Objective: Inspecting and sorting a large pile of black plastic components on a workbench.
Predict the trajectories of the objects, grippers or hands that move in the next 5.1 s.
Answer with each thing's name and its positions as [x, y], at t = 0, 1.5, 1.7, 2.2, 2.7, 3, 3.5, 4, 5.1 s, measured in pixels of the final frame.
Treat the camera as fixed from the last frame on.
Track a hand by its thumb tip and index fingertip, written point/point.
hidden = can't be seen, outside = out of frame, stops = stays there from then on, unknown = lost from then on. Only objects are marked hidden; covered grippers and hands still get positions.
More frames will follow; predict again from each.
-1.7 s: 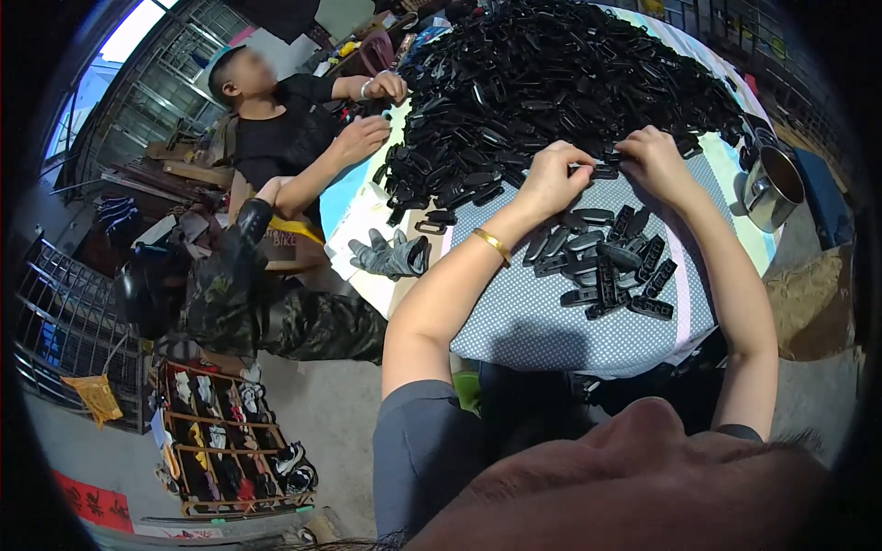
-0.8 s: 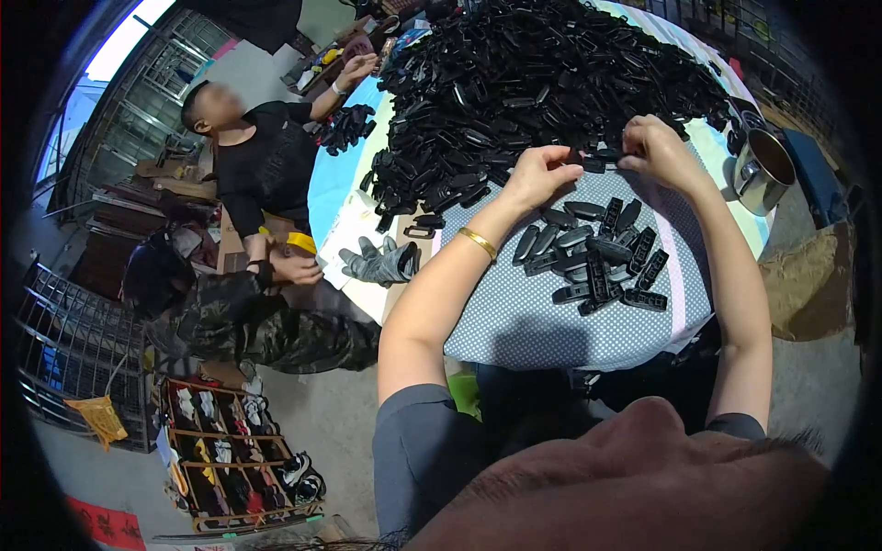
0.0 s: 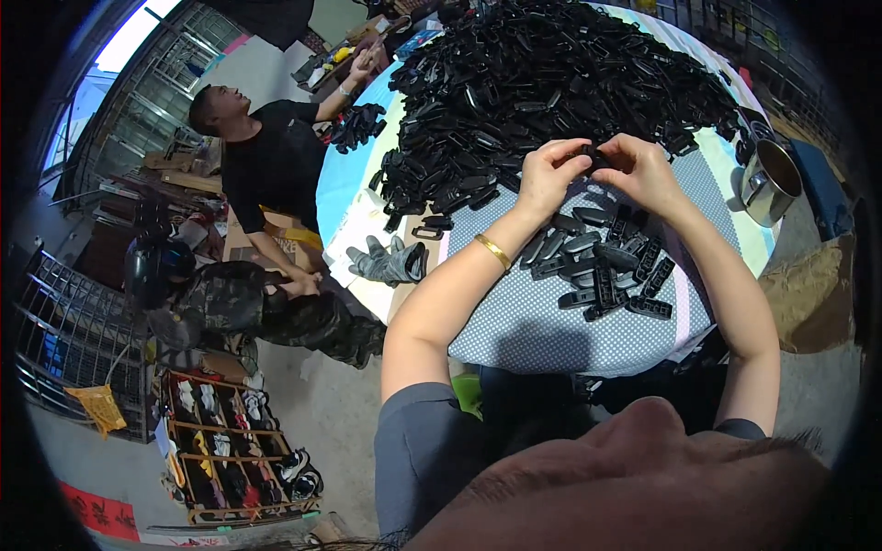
black plastic oblong part: hidden hidden hidden hidden [598, 169] [598, 182] [572, 157] [595, 160] [596, 155]
left hand: [584, 162]/[583, 145] [589, 156]/[593, 140] [584, 146]/[590, 131] [587, 152]/[596, 141] [602, 178]/[604, 161] [598, 192]/[594, 174] [589, 162]/[582, 151] [590, 158]/[601, 154] [590, 155]/[588, 137]
right hand: [597, 176]/[603, 153] [599, 168]/[613, 154] [597, 164]/[611, 149] [594, 184]/[602, 170] [639, 149]/[631, 137] [658, 135]/[664, 130] [638, 137]/[631, 126] [597, 168]/[595, 158] [598, 168]/[600, 152]

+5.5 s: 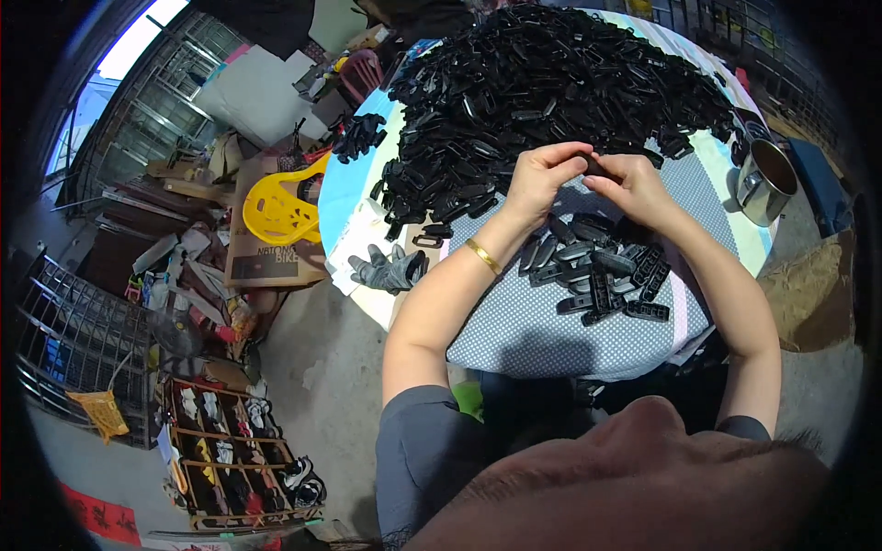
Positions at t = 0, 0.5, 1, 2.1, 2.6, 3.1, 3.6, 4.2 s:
black plastic oblong part: hidden [599, 180] [589, 179] [579, 158] [586, 156] [583, 154] [589, 163] hidden
left hand: [581, 163]/[589, 149] [604, 196]/[604, 168] [606, 187]/[606, 180] [577, 160]/[572, 145] [581, 166]/[581, 143] [574, 151]/[577, 137] [575, 153]/[583, 140] [602, 215]/[599, 207]
right hand: [587, 184]/[590, 172] [635, 153]/[622, 132] [634, 149]/[636, 136] [588, 159]/[582, 160] [595, 153]/[587, 156] [584, 165]/[590, 160] [580, 181]/[590, 180] [636, 177]/[641, 162]

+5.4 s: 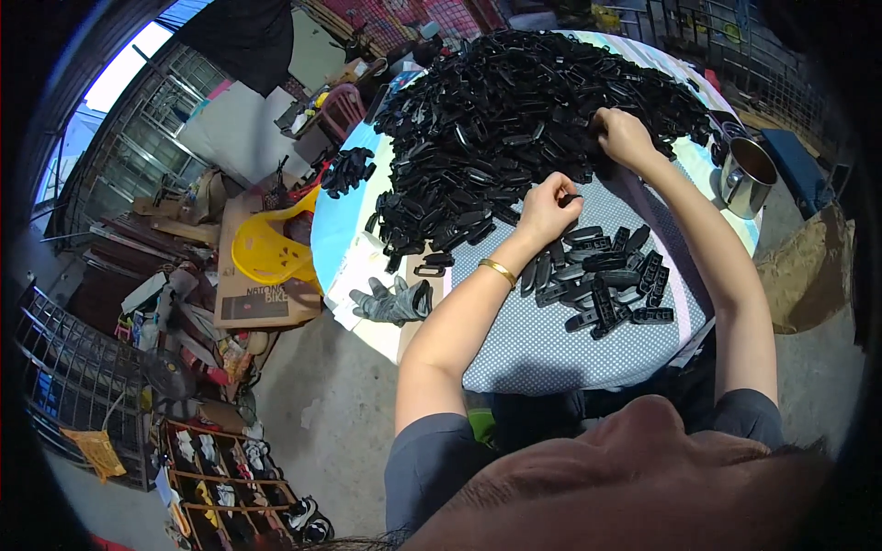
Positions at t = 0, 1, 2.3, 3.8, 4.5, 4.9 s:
black plastic oblong part: [566, 200] [573, 177] hidden hidden hidden hidden
left hand: [580, 201]/[567, 194] [573, 190]/[570, 174] [586, 209]/[583, 200] [557, 154]/[559, 160] [575, 173]/[572, 154] [573, 170]/[569, 152]
right hand: [606, 130]/[598, 122] [584, 186]/[575, 166] [617, 142]/[618, 133] [605, 160]/[604, 142] [585, 174]/[584, 160] [584, 180]/[584, 164]

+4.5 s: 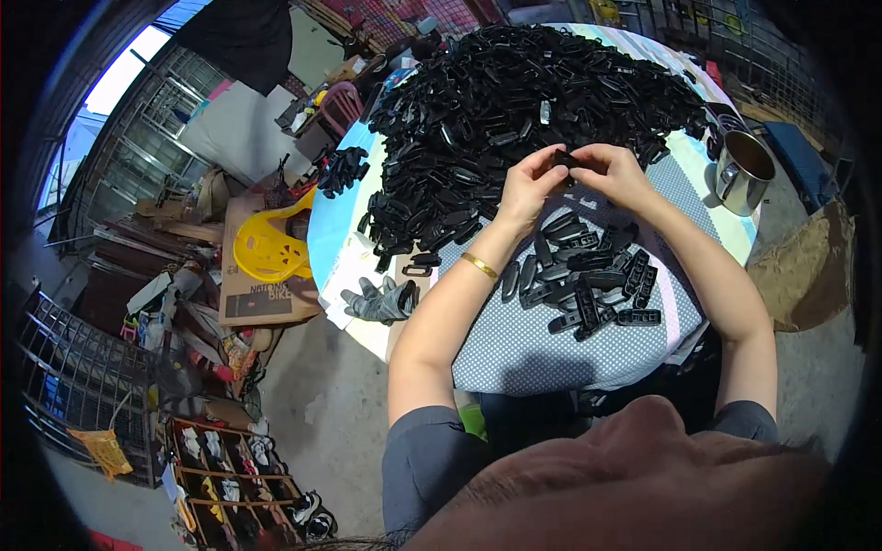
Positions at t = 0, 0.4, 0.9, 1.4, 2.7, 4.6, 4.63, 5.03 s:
left hand: [562, 169]/[561, 150] [561, 167]/[557, 148] [561, 165]/[570, 154] [562, 155]/[571, 141] [583, 182]/[579, 177] [563, 166]/[563, 151] stops
right hand: [574, 170]/[573, 156] [572, 176]/[572, 160] [565, 191]/[573, 183] [562, 182]/[566, 177] [607, 138]/[600, 129] [575, 176]/[574, 162] [575, 177]/[575, 162] [571, 180]/[574, 173]

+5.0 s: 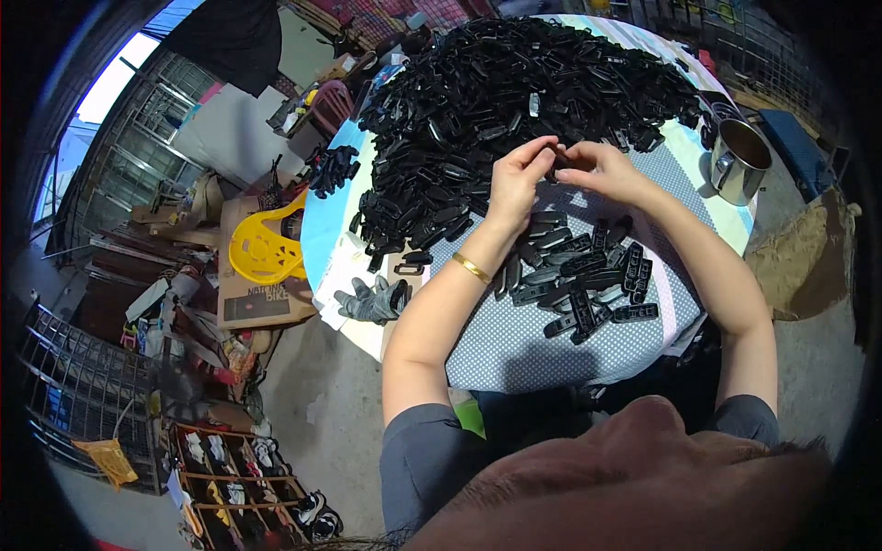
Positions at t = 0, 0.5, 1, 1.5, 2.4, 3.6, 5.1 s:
black plastic oblong part: hidden hidden hidden [538, 151] [562, 158] [553, 162] hidden
left hand: [550, 154]/[555, 141] [561, 168]/[558, 152] [570, 190]/[566, 190] [535, 148]/[540, 146] [555, 170]/[552, 153] [542, 151]/[546, 140] [539, 153]/[543, 153]
right hand: [560, 173]/[564, 165] [590, 141]/[588, 133] [591, 155]/[596, 148] [558, 162]/[558, 162] [565, 152]/[561, 146] [567, 173]/[566, 160] [574, 179]/[568, 160]

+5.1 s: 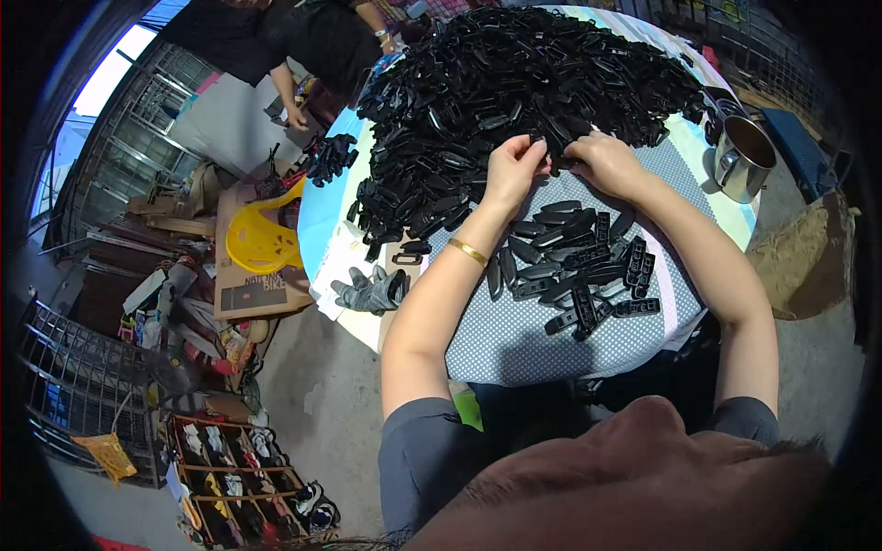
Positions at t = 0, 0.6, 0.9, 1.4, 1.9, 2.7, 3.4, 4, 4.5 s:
black plastic oblong part: [539, 146] [562, 143] [558, 150] [565, 152] [557, 145] [559, 155] hidden hidden hidden
left hand: [540, 144]/[544, 143] [551, 150]/[560, 141] [558, 161]/[563, 152] [564, 163]/[565, 146] [555, 158]/[552, 141] [548, 147]/[557, 136] [587, 202]/[583, 197] [572, 170]/[573, 158] [552, 181]/[567, 168]
right hand: [576, 170]/[570, 151] [573, 137]/[568, 119] [569, 159]/[563, 137] [582, 121]/[576, 97] [567, 158]/[562, 136] [552, 173]/[557, 170] [606, 146]/[620, 129] [613, 153]/[608, 140] [617, 158]/[613, 155]

